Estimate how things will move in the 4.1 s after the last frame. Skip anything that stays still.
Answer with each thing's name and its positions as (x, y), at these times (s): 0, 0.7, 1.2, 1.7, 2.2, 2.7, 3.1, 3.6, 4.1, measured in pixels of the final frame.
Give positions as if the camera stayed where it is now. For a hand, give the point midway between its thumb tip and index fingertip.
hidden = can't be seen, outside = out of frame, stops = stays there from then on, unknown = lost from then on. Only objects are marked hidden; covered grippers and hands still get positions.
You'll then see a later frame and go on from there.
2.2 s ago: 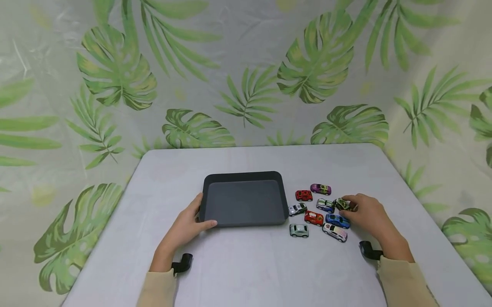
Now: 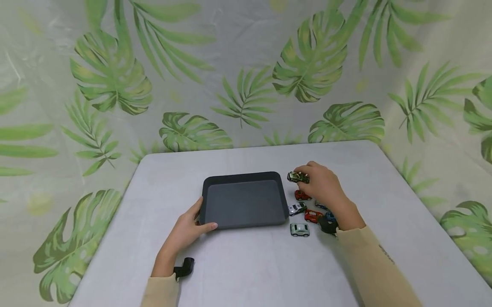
black and green toy car: (298, 177) (261, 175) (235, 174) (220, 178) (216, 185) (216, 190) stops
right hand: (299, 177) (262, 175) (237, 175) (222, 179) (219, 184) (221, 187) (223, 187) (225, 182) (246, 173)

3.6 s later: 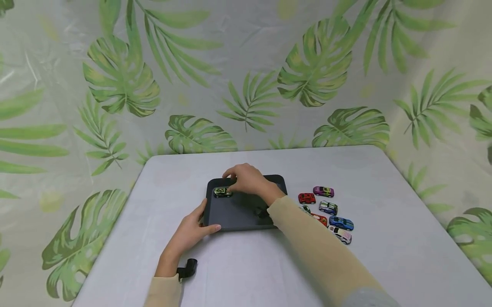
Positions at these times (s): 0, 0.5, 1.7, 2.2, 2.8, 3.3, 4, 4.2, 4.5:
purple and yellow toy car: (324, 192) (324, 192) (324, 192) (324, 192) (323, 190) (323, 190) (321, 186) (318, 184) (312, 182)
right hand: (229, 184) (251, 175) (313, 175) (323, 181) (325, 188) (327, 190) (325, 187) (322, 185) (316, 184)

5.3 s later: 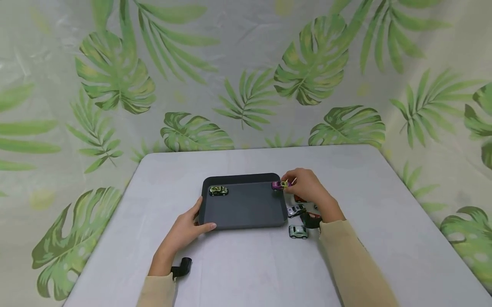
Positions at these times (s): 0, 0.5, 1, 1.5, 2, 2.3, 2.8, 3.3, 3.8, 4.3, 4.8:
purple and yellow toy car: (281, 184) (257, 189) (237, 197) (225, 201) (219, 203) stops
right hand: (285, 186) (261, 189) (242, 196) (229, 200) (224, 201) (223, 201) (223, 202) (233, 196) (246, 191) (263, 186) (279, 187)

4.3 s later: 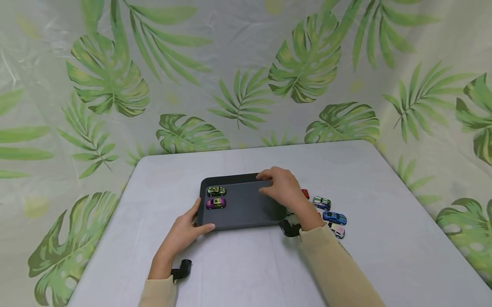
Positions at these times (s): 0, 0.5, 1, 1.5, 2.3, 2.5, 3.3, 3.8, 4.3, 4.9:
white and black toy police car: (295, 208) (295, 208) (295, 208) (293, 209) (294, 207) (294, 207) (295, 205) (297, 200) (292, 193) (264, 195)
right hand: (261, 185) (277, 186) (290, 192) (295, 200) (297, 206) (297, 207) (300, 203) (302, 200) (296, 194) (268, 196)

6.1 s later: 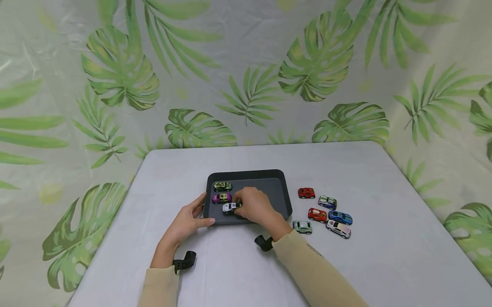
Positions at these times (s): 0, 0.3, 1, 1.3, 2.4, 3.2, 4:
white and black toy police car: (232, 207) (227, 209) (222, 212) stops
right hand: (237, 207) (232, 209) (227, 211) (228, 211) (247, 194) (266, 187) (291, 175)

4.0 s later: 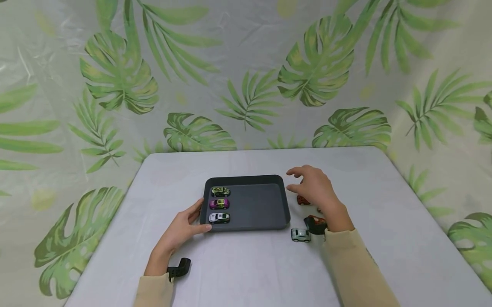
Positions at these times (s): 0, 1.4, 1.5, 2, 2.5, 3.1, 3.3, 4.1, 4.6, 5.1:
dark red toy car: (303, 200) (305, 199) (305, 198) (305, 197) (307, 192) (303, 183) (300, 181) (279, 179) (260, 183) (246, 183)
right hand: (290, 181) (307, 195) (307, 197) (308, 199) (309, 193) (306, 184) (303, 183) (281, 180) (263, 184) (248, 184)

